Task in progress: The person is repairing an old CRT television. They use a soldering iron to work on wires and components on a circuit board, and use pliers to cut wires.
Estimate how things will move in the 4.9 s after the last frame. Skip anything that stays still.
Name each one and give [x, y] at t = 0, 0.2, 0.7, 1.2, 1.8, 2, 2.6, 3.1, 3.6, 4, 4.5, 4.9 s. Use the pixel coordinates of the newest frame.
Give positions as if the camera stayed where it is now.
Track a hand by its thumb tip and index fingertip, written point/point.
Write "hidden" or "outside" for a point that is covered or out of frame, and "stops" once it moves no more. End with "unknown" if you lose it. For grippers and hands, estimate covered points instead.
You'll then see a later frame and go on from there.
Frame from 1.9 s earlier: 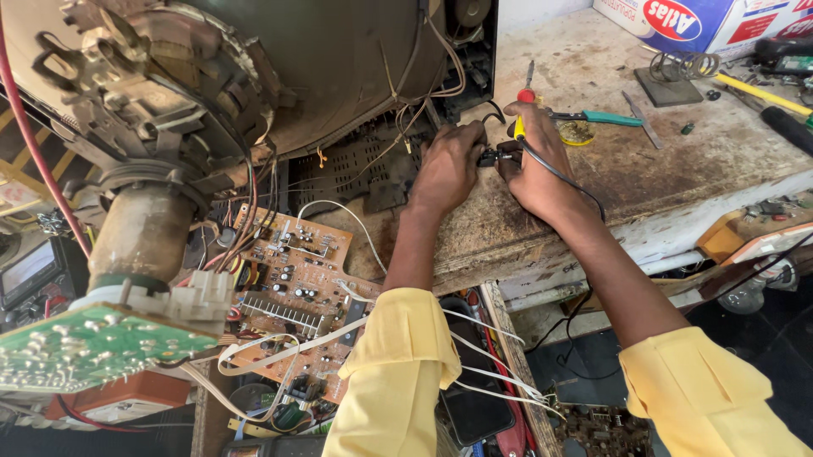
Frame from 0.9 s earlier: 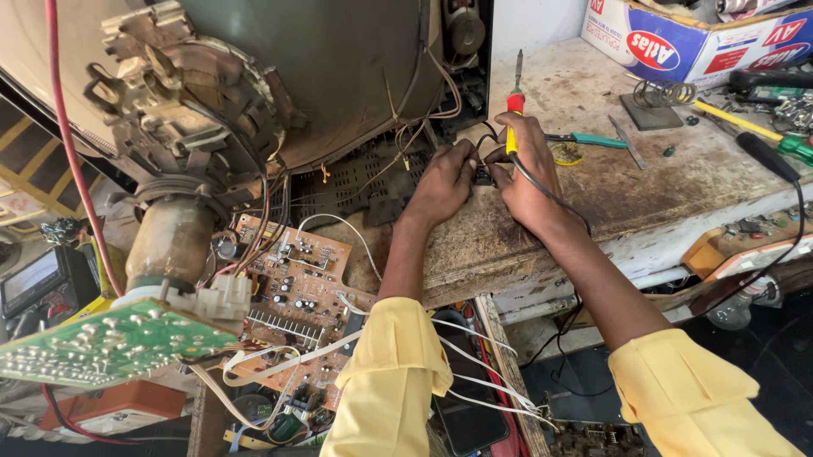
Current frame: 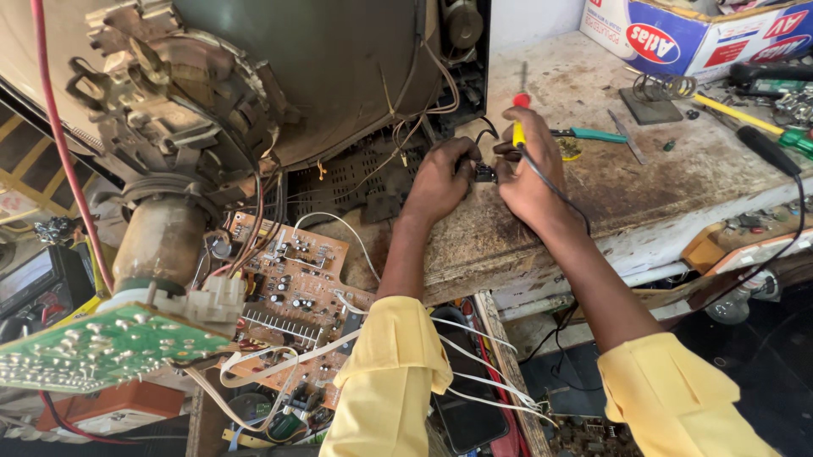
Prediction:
yellow and red soldering iron: [520, 117] [529, 120] [521, 121] [574, 108] [572, 117] [557, 121] [575, 125] [582, 131] [588, 128] [592, 129] [590, 129] [586, 150]
right hand: [505, 164]/[508, 113] [509, 166]/[514, 116] [502, 168]/[507, 117] [553, 115]/[559, 89] [580, 108]/[572, 115] [564, 112]/[561, 120] [585, 121]/[579, 117] [595, 127]/[589, 126] [600, 123]/[594, 125] [607, 124]/[600, 124] [606, 126]/[599, 121] [601, 145]/[591, 143]

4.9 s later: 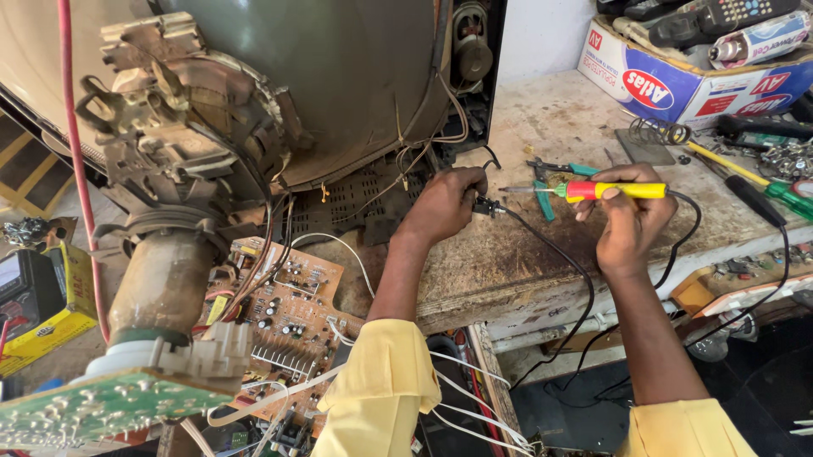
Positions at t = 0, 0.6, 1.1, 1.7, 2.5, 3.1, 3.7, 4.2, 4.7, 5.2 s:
yellow and red soldering iron: [594, 190] [574, 196] [575, 198] [574, 199] [557, 197] [531, 199] [531, 195] [530, 196] [530, 192] [524, 192]
right hand: [610, 187]/[599, 184] [585, 194]/[580, 187] [587, 200]/[578, 191] [587, 201]/[579, 194] [570, 200]/[559, 191] [531, 206]/[534, 194] [531, 208]/[534, 191] [535, 211]/[527, 192] [531, 208]/[529, 186] [526, 204]/[522, 184]

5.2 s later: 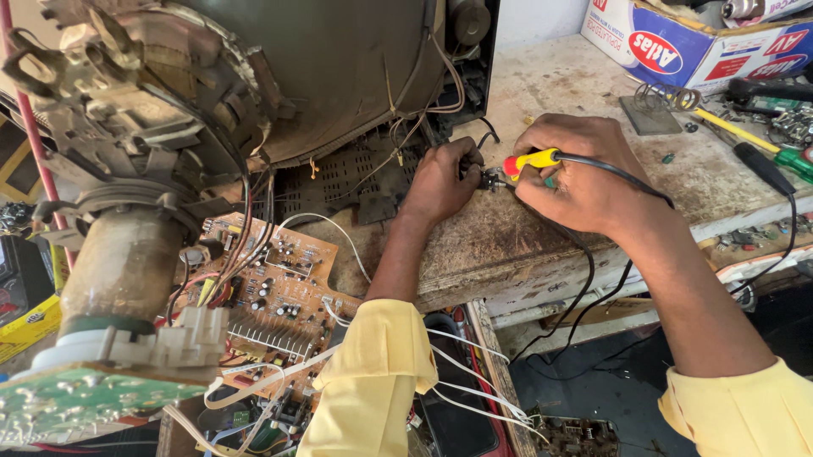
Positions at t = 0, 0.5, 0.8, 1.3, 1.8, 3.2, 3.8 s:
yellow and red soldering iron: [523, 163] [515, 159] [514, 155] [529, 159] [529, 160] [528, 134] [524, 129]
right hand: [526, 176]/[521, 154] [510, 179]/[508, 154] [511, 177]/[508, 156] [527, 178]/[517, 158] [529, 180]/[519, 160] [495, 192]/[514, 127] [496, 189]/[507, 127]

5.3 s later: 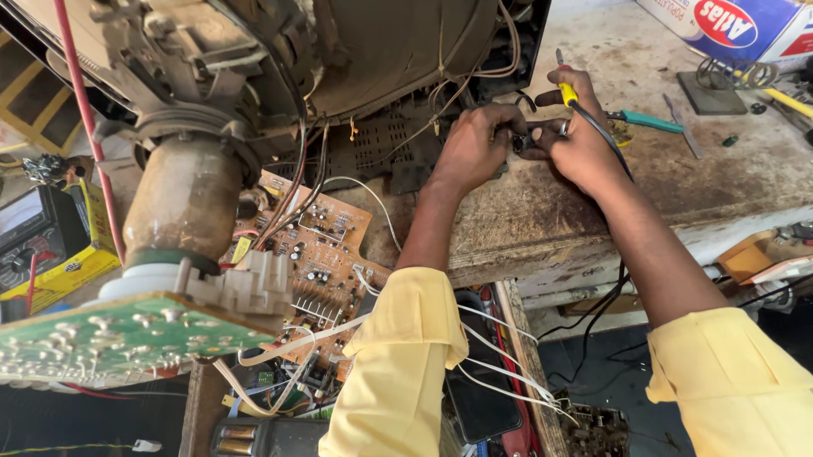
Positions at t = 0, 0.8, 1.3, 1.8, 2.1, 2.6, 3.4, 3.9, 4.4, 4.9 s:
yellow and red soldering iron: [567, 91] [578, 83] [569, 84] [577, 82] [577, 86] [572, 88] [579, 83] [581, 78] [581, 89] [576, 94]
small black switch with black cord: [521, 142] [523, 132] [519, 131] [522, 133] [528, 141] [528, 141] [532, 140] [536, 125] [536, 132] [540, 134]
left hand: [503, 135]/[517, 127] [505, 128]/[516, 114] [497, 112]/[485, 107] [512, 111]/[485, 120] [510, 121]/[494, 121] [513, 116]/[498, 121] [508, 128]/[520, 117] [515, 125]/[526, 110] [519, 125]/[531, 111] [525, 128]/[531, 111]
right hand: [541, 134]/[550, 77] [536, 135]/[560, 81] [521, 144]/[550, 80] [532, 143]/[559, 79] [547, 133]/[559, 84] [550, 134]/[558, 83] [550, 131]/[565, 78] [548, 130]/[569, 76] [559, 119]/[572, 80] [554, 119]/[563, 87]

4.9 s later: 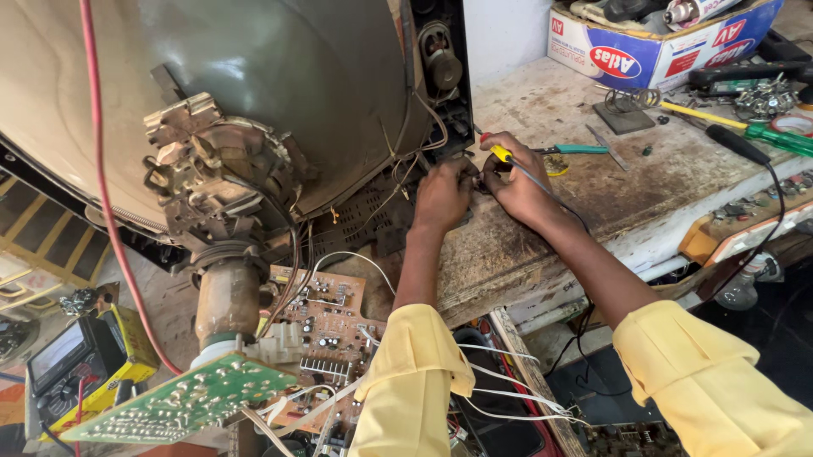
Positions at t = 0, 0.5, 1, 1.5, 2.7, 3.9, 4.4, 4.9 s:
yellow and red soldering iron: [495, 149] [501, 144] [503, 147] [504, 149] [499, 153] [494, 158] [495, 167] [490, 173]
right hand: [485, 170]/[483, 146] [479, 185]/[489, 142] [481, 182]/[493, 141] [481, 185]/[494, 146] [483, 177]/[488, 154] [479, 183]/[484, 158] [480, 184]/[481, 166] [479, 195]/[480, 176]

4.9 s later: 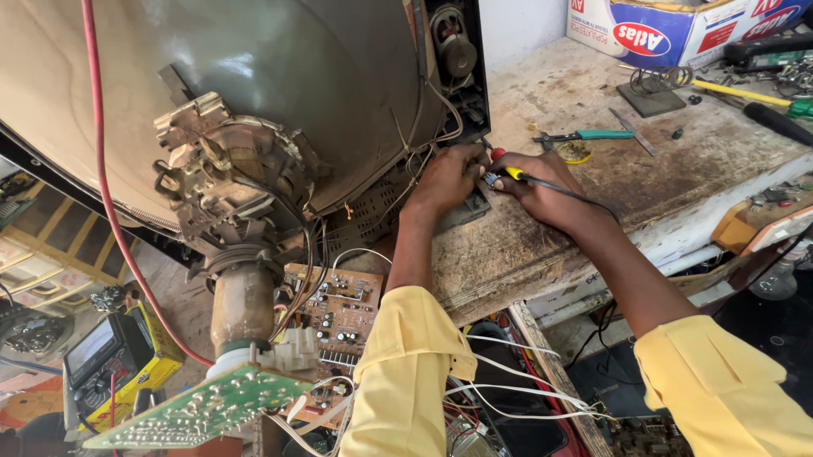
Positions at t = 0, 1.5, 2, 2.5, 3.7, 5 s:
yellow and red soldering iron: [506, 165] [537, 132] [636, 132] [636, 131] [592, 213] [546, 199]
small black switch with black cord: [490, 179] [483, 185] [482, 187] [480, 187] stops
left hand: [480, 169]/[482, 157] [470, 175]/[476, 161] [466, 183]/[476, 172] [465, 183]/[473, 172] [461, 178]/[470, 171] [460, 176]/[469, 172]
right hand: [494, 188]/[496, 169] [534, 140]/[528, 123] [646, 123]/[648, 132] [642, 128]/[638, 138] [593, 208]/[591, 211] [551, 204]/[552, 192]

